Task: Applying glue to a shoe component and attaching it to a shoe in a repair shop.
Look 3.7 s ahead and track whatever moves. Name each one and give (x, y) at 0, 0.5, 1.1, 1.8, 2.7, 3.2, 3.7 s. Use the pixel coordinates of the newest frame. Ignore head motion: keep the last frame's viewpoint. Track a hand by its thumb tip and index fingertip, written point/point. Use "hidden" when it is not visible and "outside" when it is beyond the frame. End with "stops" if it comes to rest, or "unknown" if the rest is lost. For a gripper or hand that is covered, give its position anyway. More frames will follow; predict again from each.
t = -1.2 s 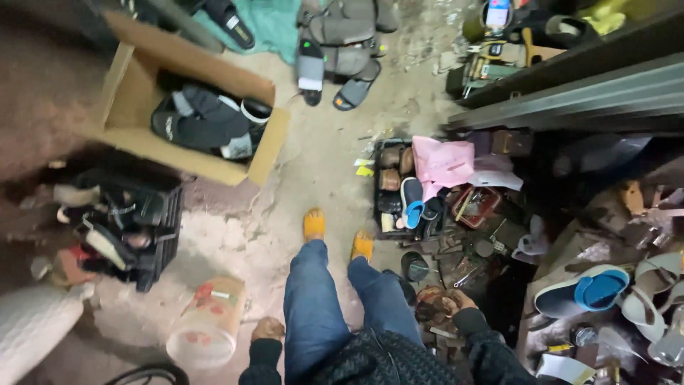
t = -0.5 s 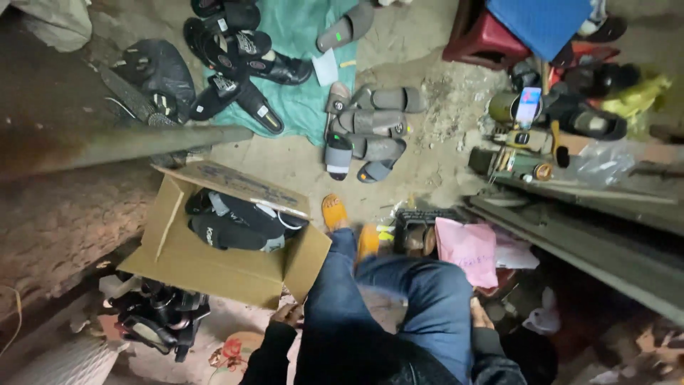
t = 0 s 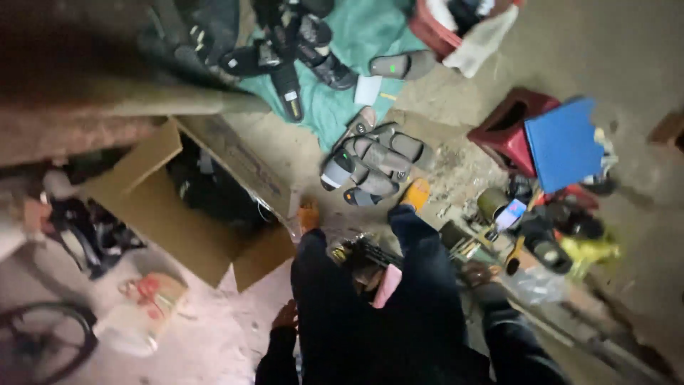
red plastic stool with blue top: (537, 139) (537, 139) (537, 139) (537, 139) (543, 119) (513, 125) (533, 164)
left hand: (297, 298)/(294, 295) (350, 298)/(345, 296) (408, 254)/(390, 250) (533, 214)/(506, 220) (472, 218)/(463, 224) (475, 227)/(468, 232) (508, 235)/(498, 243)
right hand: (467, 271)/(467, 259) (503, 211)/(508, 211) (504, 109)/(500, 101) (481, 101)/(474, 94) (515, 99)/(515, 97) (476, 113)/(463, 109) (570, 255)/(554, 239)

